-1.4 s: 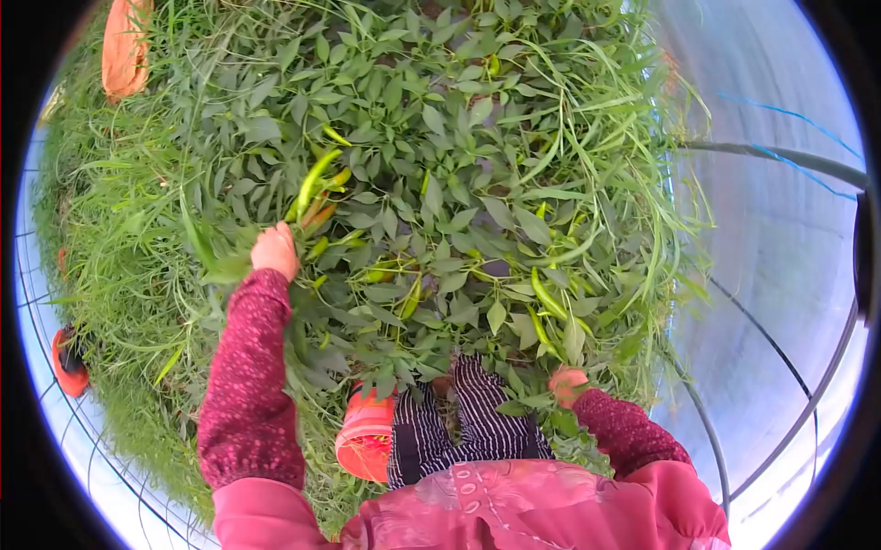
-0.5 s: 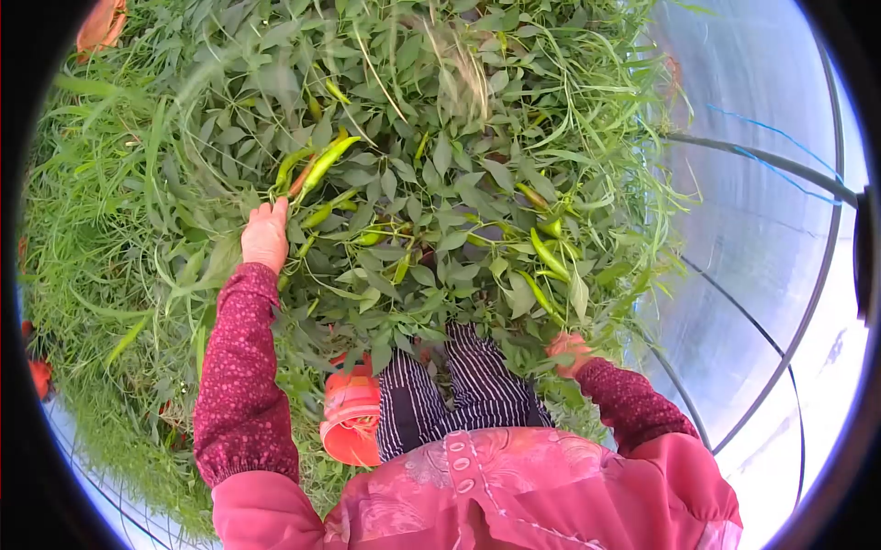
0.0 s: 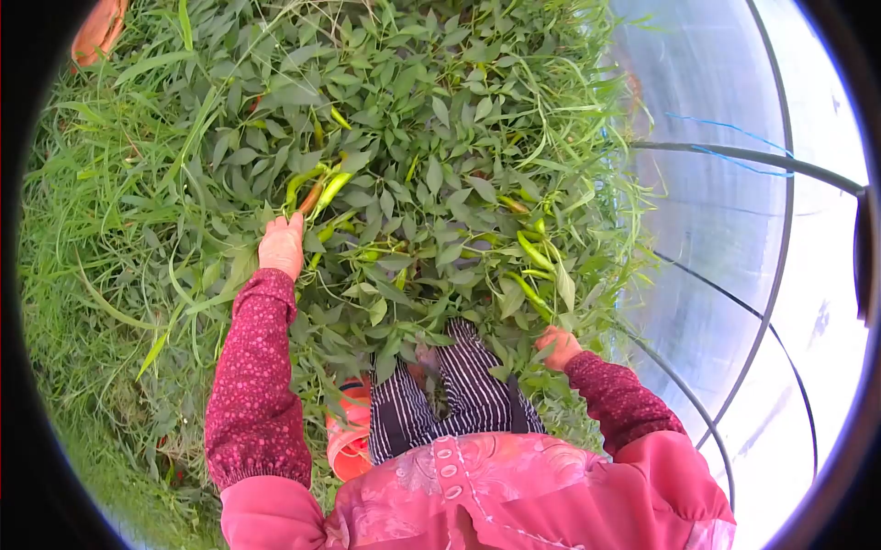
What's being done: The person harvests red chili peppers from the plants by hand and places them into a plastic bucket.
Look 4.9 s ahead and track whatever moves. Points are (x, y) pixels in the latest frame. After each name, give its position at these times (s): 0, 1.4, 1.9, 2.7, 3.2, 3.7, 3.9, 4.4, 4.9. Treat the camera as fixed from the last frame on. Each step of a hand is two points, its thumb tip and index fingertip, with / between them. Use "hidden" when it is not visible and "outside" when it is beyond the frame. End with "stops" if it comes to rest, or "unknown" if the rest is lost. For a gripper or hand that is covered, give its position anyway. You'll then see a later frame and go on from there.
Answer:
left hand: (288, 243)/(295, 218) (329, 245)/(309, 207) (327, 125)/(347, 104) (325, 113)/(325, 113) (322, 135)/(327, 130) (273, 108)/(272, 105) (289, 136)/(288, 128) (326, 126)/(324, 127) (316, 140)/(322, 136)
right hand: (540, 352)/(541, 350) (364, 223)/(341, 192) (364, 239)/(337, 206) (374, 183)/(367, 173) (379, 151)/(375, 144) (376, 153)/(367, 130) (360, 194)/(337, 171) (359, 226)/(336, 210) (355, 223)/(335, 215)

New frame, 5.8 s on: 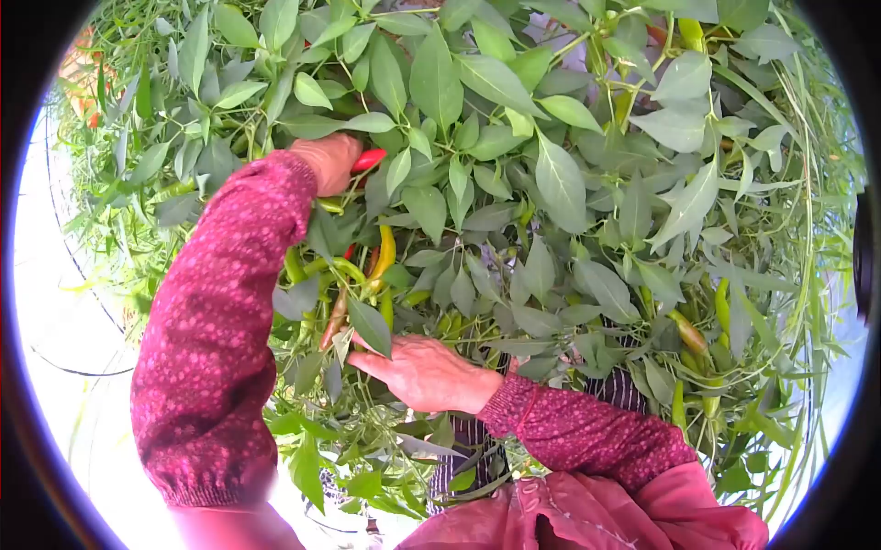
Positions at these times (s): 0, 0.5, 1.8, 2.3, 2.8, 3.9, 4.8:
red chili pepper with long stem: (365, 161) (361, 139) (397, 301) (355, 377) (350, 374) (369, 378) (390, 351)
left hand: (341, 174)/(345, 161) (337, 150)/(333, 126) (335, 336)/(335, 286) (282, 337)/(289, 321) (298, 311)/(307, 302) (307, 263)/(326, 249) (285, 276)/(283, 258)
right hand: (388, 373)/(359, 355) (391, 373)/(356, 353) (446, 281)/(424, 242) (387, 378)/(357, 339) (390, 373)/(367, 352) (403, 382)/(389, 373) (402, 372)/(360, 344)

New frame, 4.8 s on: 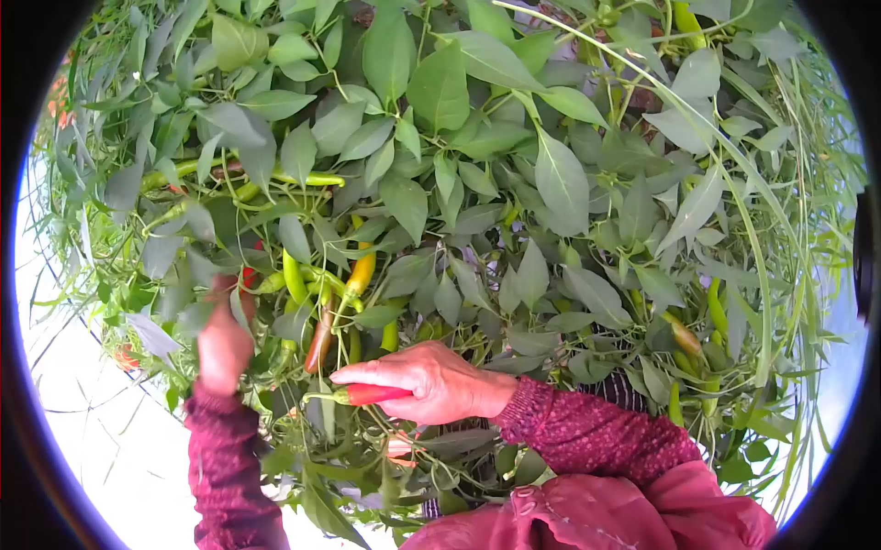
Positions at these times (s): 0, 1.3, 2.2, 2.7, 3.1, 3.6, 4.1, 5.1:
red chili pepper with long stem: (377, 395) (389, 287) (382, 290) (457, 210) (449, 215) (440, 214) (438, 213) (427, 238)
red chili pepper with orange shoulder: (251, 269) (419, 290) (411, 290) (482, 219) (475, 224) (465, 222) (465, 225) (458, 248)
left hand: (253, 293)/(249, 273) (259, 293)/(262, 268) (262, 216)/(272, 186) (267, 232)/(284, 211) (287, 189)/(282, 174) (301, 193)/(301, 188) (308, 177)/(296, 174) (285, 177)/(271, 161)
right hand: (387, 397)/(340, 372) (394, 316)/(392, 281) (395, 315)/(388, 270) (457, 227)/(453, 197) (454, 233)/(446, 207) (441, 234)/(436, 211) (442, 235)/(436, 213) (429, 265)/(421, 230)

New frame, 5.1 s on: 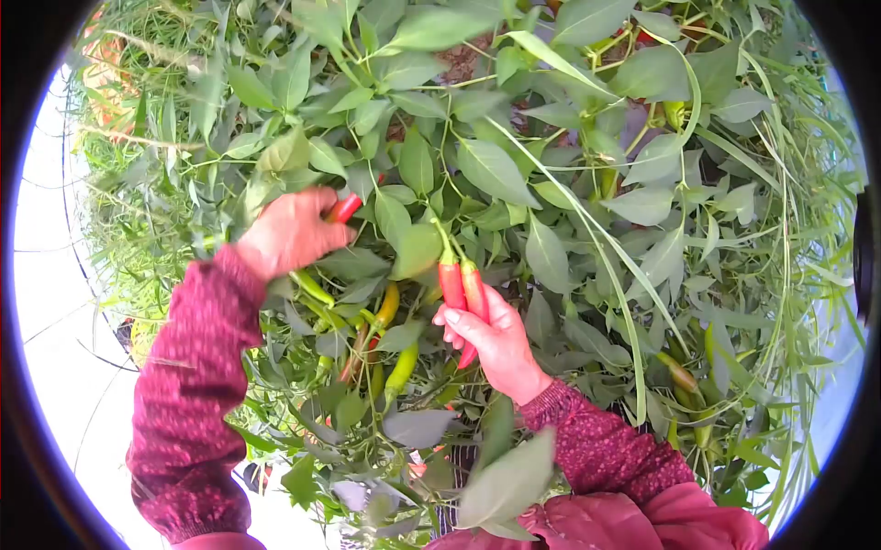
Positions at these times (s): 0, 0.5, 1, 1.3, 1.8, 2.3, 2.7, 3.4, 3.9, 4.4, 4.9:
red chili pepper with long stem: (452, 290) (474, 300) (431, 346) (428, 343) (433, 333) (444, 329) (600, 236) (571, 251) (588, 254) (615, 253) (538, 274)
red chili pepper with orange shoulder: (475, 298) (485, 314) (453, 355) (449, 352) (454, 343) (473, 349) (606, 262) (583, 268) (601, 273) (625, 278) (559, 294)
slender red chili pepper: (341, 210) (448, 300) (410, 356) (409, 351) (414, 340) (421, 334) (572, 238) (555, 232) (571, 245) (593, 275) (516, 310)
long curved red chili pepper: (650, 37) (650, 37) (650, 37) (650, 37) (650, 37) (650, 37) (650, 37) (687, 7) outside (527, 233) (481, 272)
left hand: (341, 239)/(329, 223) (439, 355)/(421, 335) (303, 279)/(295, 255) (277, 256)/(270, 238) (273, 257)/(270, 237) (573, 82)/(583, 18) (556, 134)/(590, 99) (662, 11)/(664, 6) unknown
right hand: (451, 311)/(447, 283) (445, 328)/(441, 298) (418, 381)/(404, 356) (414, 375)/(402, 351) (418, 365)/(409, 339) (429, 365)/(414, 321) (581, 248)/(562, 222) (561, 252)/(542, 225) (580, 262)/(553, 239) (612, 292)/(569, 253) (541, 328)/(490, 261)

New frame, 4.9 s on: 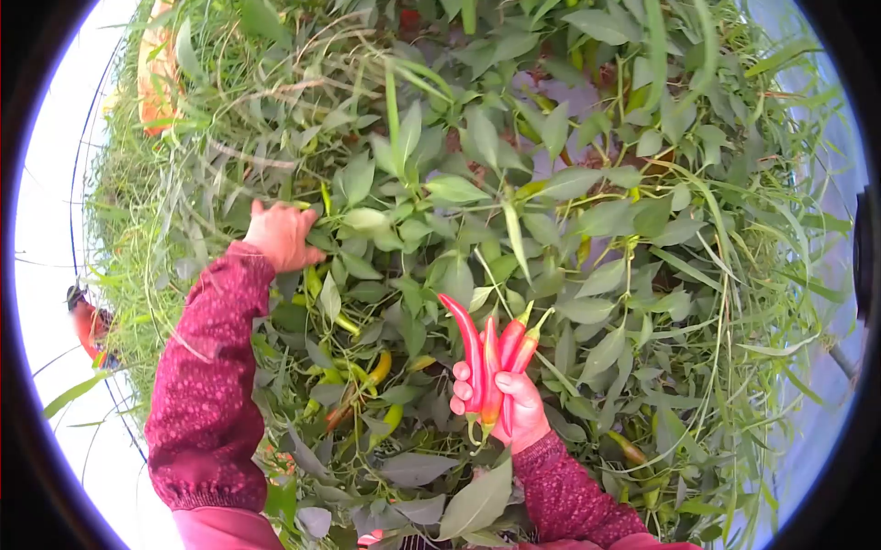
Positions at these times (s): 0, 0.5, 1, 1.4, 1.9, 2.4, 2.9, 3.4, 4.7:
red chili pepper with long stem: (509, 345) (475, 354) (461, 318) (443, 270) hidden hidden hidden hidden hidden
red chili pepper with orange shoulder: (522, 360) (487, 369) (479, 330) (467, 278) hidden hidden hidden hidden hidden
slender red chili pepper: (491, 368) (457, 379) (445, 353) (429, 318) hidden hidden hidden hidden hidden
long curved red chili pepper: (469, 344) (440, 358) (480, 467) (398, 287) (372, 419) (363, 417) (360, 413) (385, 435) (365, 404)
left hand: (317, 244)/(308, 210) (279, 292)/(275, 270) (322, 420)/(332, 389) (360, 443)/(368, 409) (332, 250)/(337, 239) (345, 303)/(346, 288) (373, 220)/(369, 217) (363, 197)/(355, 188) (374, 246)/(371, 238)
right hand: (508, 379)/(477, 335) (464, 385)/(445, 346) (490, 477)/(467, 445) (409, 332)/(405, 282) (377, 451)/(371, 414) (377, 457)/(363, 413) (374, 455)/(363, 410) (386, 460)/(372, 413) (390, 454)/(372, 415)

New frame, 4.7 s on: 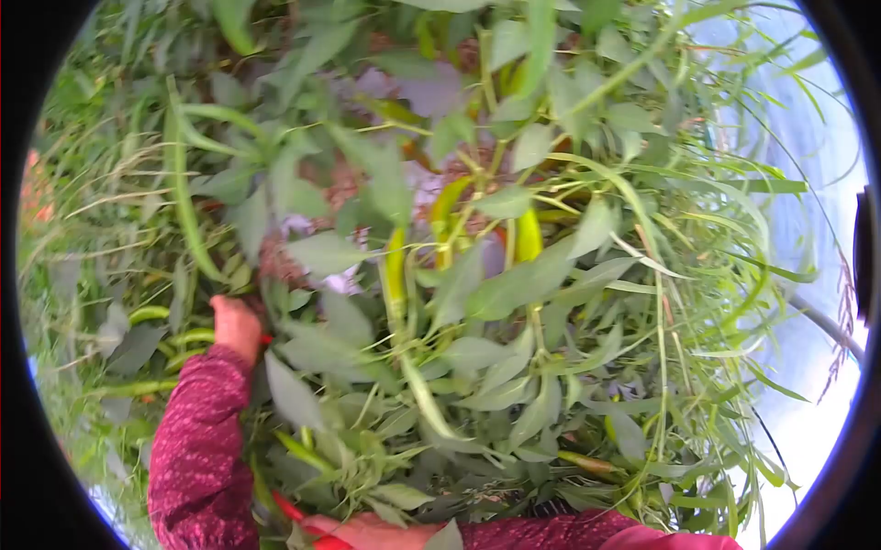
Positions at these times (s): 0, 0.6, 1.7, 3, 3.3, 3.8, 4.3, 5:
long curved red chili pepper: (295, 513) (326, 453) outside hidden hidden hidden hidden hidden
red chili pepper: (263, 340) (275, 271) outside hidden hidden hidden hidden hidden
left hand: (246, 324)/(241, 314) (255, 300)/(250, 294) outside outside outside outside (312, 467)/(317, 463) (337, 493)/(346, 481)
right hand: outside/(306, 524) (357, 500)/(333, 465) outside outside outside outside outside/(256, 538) (265, 491)/(252, 482)

